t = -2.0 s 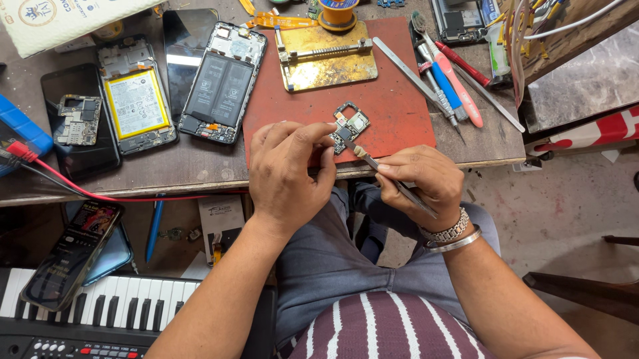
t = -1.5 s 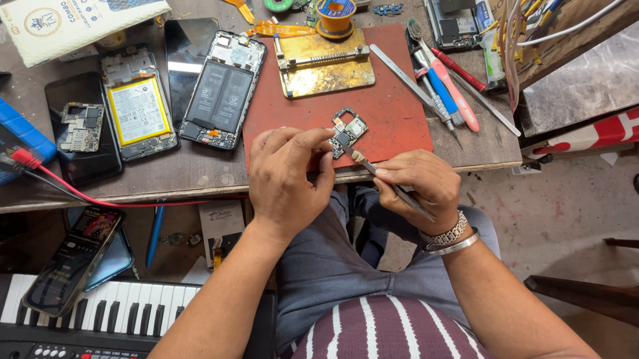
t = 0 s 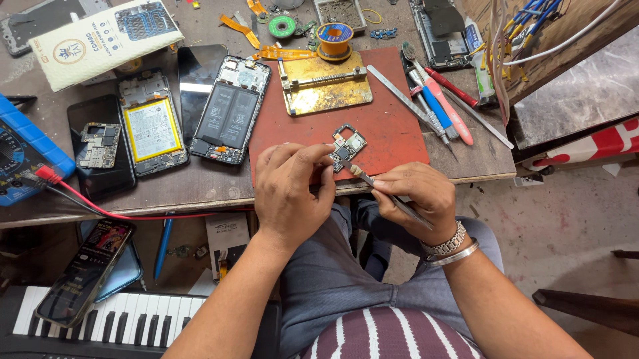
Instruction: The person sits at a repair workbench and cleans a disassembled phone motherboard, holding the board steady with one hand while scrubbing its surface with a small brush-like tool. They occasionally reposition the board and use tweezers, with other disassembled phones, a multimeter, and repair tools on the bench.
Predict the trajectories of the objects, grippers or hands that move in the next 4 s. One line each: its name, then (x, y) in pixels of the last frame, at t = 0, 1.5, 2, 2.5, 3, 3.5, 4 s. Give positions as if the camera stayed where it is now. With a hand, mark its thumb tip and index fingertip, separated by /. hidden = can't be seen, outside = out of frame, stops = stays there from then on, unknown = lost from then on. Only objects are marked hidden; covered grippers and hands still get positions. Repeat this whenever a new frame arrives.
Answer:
metal tweezers with taped blade tip: (390, 195) (460, 287) (430, 262) (403, 239) (433, 200) (400, 188) (390, 191)
left hand: (326, 167)/(330, 145) (393, 212)/(391, 206) (380, 221)/(384, 209) (344, 204)/(331, 185) (331, 193)/(326, 187) (337, 179)/(335, 171) (336, 175)/(335, 172)
right hand: (376, 189)/(378, 183) (446, 289)/(458, 282) (431, 262)/(424, 252) (404, 247)/(405, 241) (424, 202)/(421, 187) (384, 182)/(390, 171) (376, 186)/(384, 179)

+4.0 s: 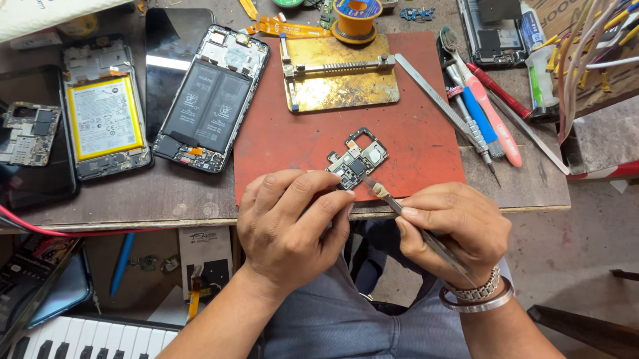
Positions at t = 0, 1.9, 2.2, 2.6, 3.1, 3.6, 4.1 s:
metal tweezers with taped blade tip: (417, 225) (416, 226) (417, 227) (425, 227) (422, 262) (430, 251) (425, 244)
right hand: (397, 216)/(410, 210) (394, 214)/(409, 212) (395, 214)/(409, 213) (402, 217)/(417, 214) (404, 248)/(410, 241) (420, 241)/(417, 238) (429, 232)/(419, 232)

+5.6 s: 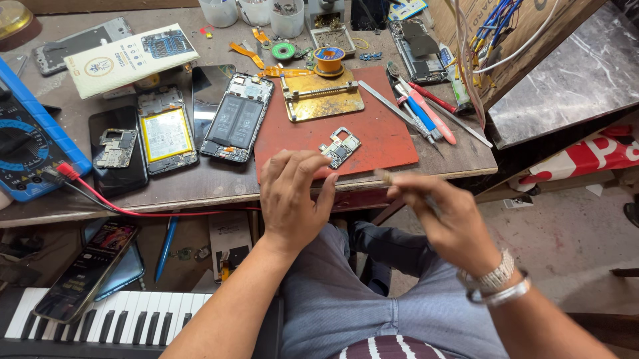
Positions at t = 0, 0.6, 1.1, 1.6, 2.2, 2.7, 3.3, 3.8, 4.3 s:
metal tweezers with taped blade tip: (417, 195) (395, 146) (399, 138) (394, 140) (412, 149) (401, 133) (393, 147) stops
left hand: (334, 175)/(326, 158) (338, 168)/(318, 137) (340, 166)/(318, 141) (340, 165)/(315, 139) (328, 164)/(318, 141) (329, 164)/(321, 146) (331, 167)/(326, 159) stops
right hand: (406, 202)/(397, 184) (383, 146)/(374, 137) (385, 140)/(379, 130) (384, 147)/(378, 137) (405, 159)/(393, 141) (388, 140)/(384, 134) (382, 152)/(382, 146) stops

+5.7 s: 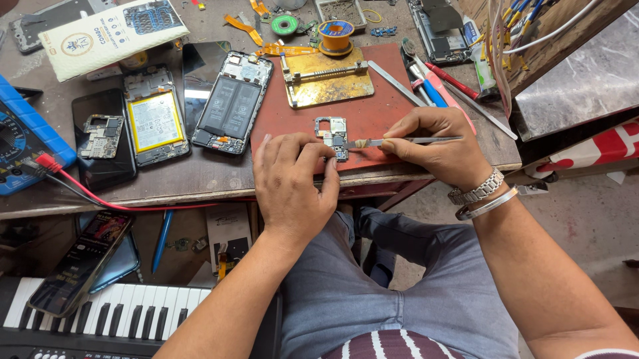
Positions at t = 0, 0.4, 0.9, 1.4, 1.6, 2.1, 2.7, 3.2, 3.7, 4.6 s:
metal tweezers with taped blade tip: (403, 141) (403, 141) (403, 141) (402, 141) (402, 141) (402, 141) (407, 138) (398, 162) (406, 146) (405, 139)
right hand: (391, 147)/(392, 141) (390, 148)/(392, 142) (389, 147)/(390, 142) (387, 147)/(388, 141) (387, 147)/(388, 142) (387, 148)/(388, 141) (394, 144)/(396, 137) (395, 172)/(394, 159) (392, 147)/(397, 143) (391, 141)/(393, 138)

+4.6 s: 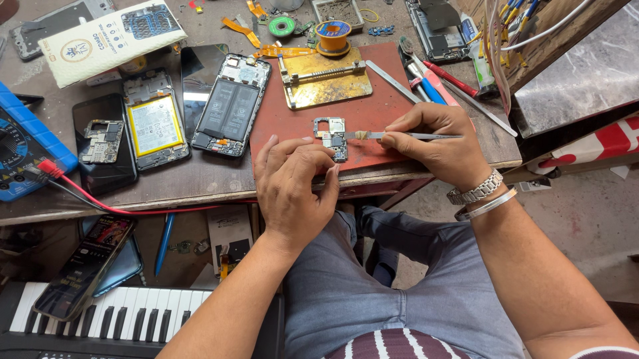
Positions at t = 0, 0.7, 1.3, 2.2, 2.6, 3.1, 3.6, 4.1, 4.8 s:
metal tweezers with taped blade tip: (403, 136) (401, 138) (401, 138) (400, 138) (400, 138) (399, 139) (402, 139) (405, 139) (405, 149)

